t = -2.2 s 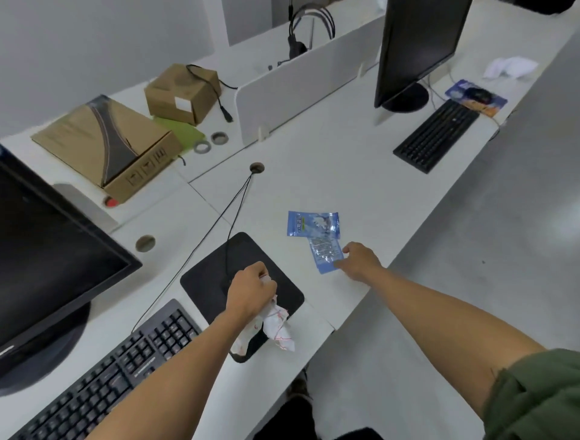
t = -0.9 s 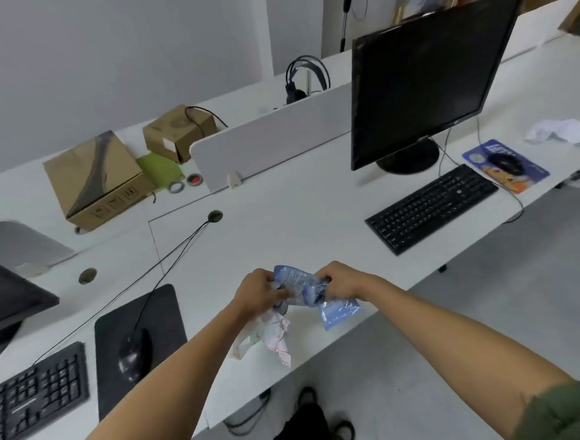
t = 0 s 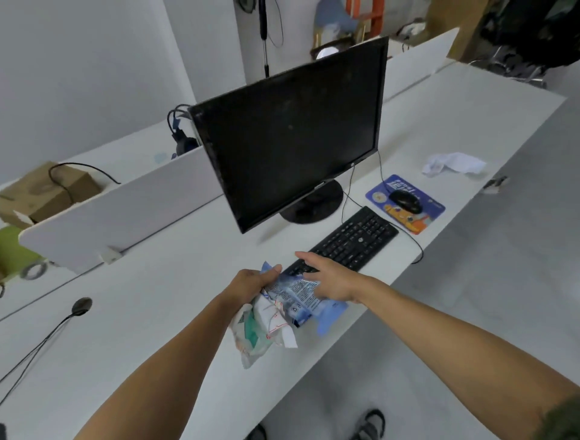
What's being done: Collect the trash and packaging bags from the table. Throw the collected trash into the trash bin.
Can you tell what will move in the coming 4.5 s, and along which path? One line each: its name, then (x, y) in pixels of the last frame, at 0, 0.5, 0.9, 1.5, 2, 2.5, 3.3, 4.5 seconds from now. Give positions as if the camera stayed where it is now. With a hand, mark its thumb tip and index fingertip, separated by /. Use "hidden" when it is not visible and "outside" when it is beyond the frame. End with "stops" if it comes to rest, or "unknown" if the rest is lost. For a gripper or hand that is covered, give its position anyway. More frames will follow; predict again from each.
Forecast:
crumpled white wrappers and paper: (261, 328) (328, 280) (356, 230) (412, 194) (415, 207) (420, 326) outside hidden
blue plastic packaging bag: (285, 299) (325, 232) (353, 187) (400, 157) (392, 169) (383, 277) outside hidden
blue plastic packaging bag: (315, 302) (356, 251) (379, 211) (421, 176) (414, 186) (402, 282) outside hidden
crumpled white tissue: (454, 164) (454, 164) (454, 164) (434, 164) (423, 154) (398, 191) outside hidden
left hand: (283, 269)/(276, 290) (331, 245)/(330, 249) (358, 199)/(356, 203) (403, 170)/(402, 174) (396, 183)/(398, 186) (385, 298)/(389, 294) outside unknown
right hand: (319, 296)/(295, 253) (371, 250)/(353, 223) (419, 207)/(416, 198) (437, 161)/(442, 146) (430, 147)/(431, 150) (393, 179)/(394, 173) outside unknown

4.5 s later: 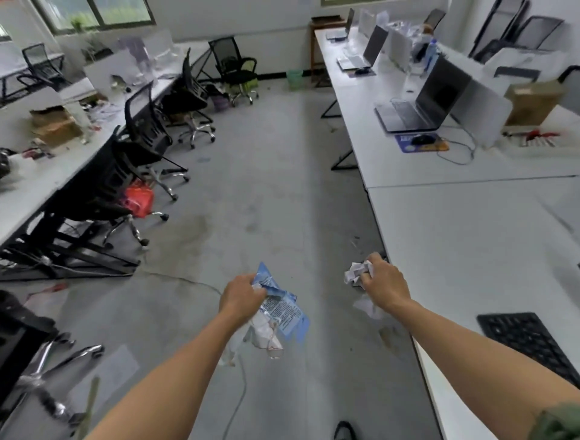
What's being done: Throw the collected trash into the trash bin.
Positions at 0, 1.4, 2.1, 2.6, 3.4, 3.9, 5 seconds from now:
crumpled white wrappers and paper: (256, 334) (275, 89) (268, 63) (272, 47) (269, 33) (274, 24) (284, 32)
blue plastic packaging bag: (266, 279) (275, 79) (270, 55) (272, 41) (270, 29) (274, 21) (285, 30)
blue plastic packaging bag: (285, 314) (284, 87) (275, 61) (278, 46) (273, 32) (278, 23) (288, 31)
crumpled white tissue: (361, 279) (310, 78) (293, 53) (292, 38) (285, 30) (289, 23) (297, 29)
left hand: (261, 293)/(260, 299) (273, 79)/(272, 82) (268, 53)/(269, 58) (272, 39)/(271, 43) (268, 30)/(267, 27) (274, 21)/(272, 20) (284, 29)/(284, 29)
right hand: (367, 272)/(370, 270) (313, 78)/(315, 78) (295, 53)/(297, 54) (294, 39)/(295, 40) (286, 31)/(287, 31) (290, 24)/(292, 24) (298, 31)/(299, 31)

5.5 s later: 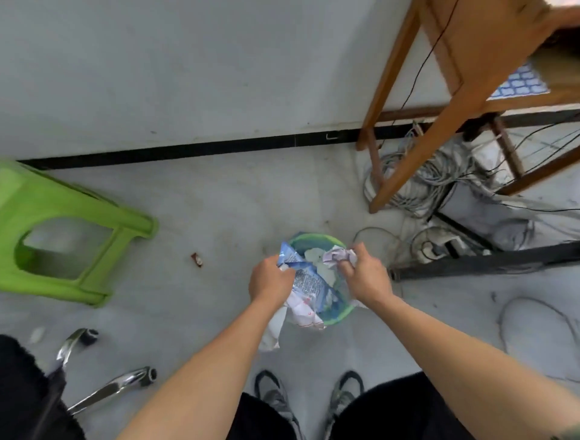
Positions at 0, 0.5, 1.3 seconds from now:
crumpled white wrappers and paper: (292, 315) (309, 298) (311, 299)
blue plastic packaging bag: (310, 287) (309, 262) (303, 267)
crumpled white tissue: (340, 258) (324, 268) (330, 273)
left hand: (287, 270)/(286, 272) (307, 264)/(303, 268) (306, 283)/(299, 270)
right hand: (343, 260)/(351, 258) (322, 257)/(329, 254) (333, 262)/(334, 255)

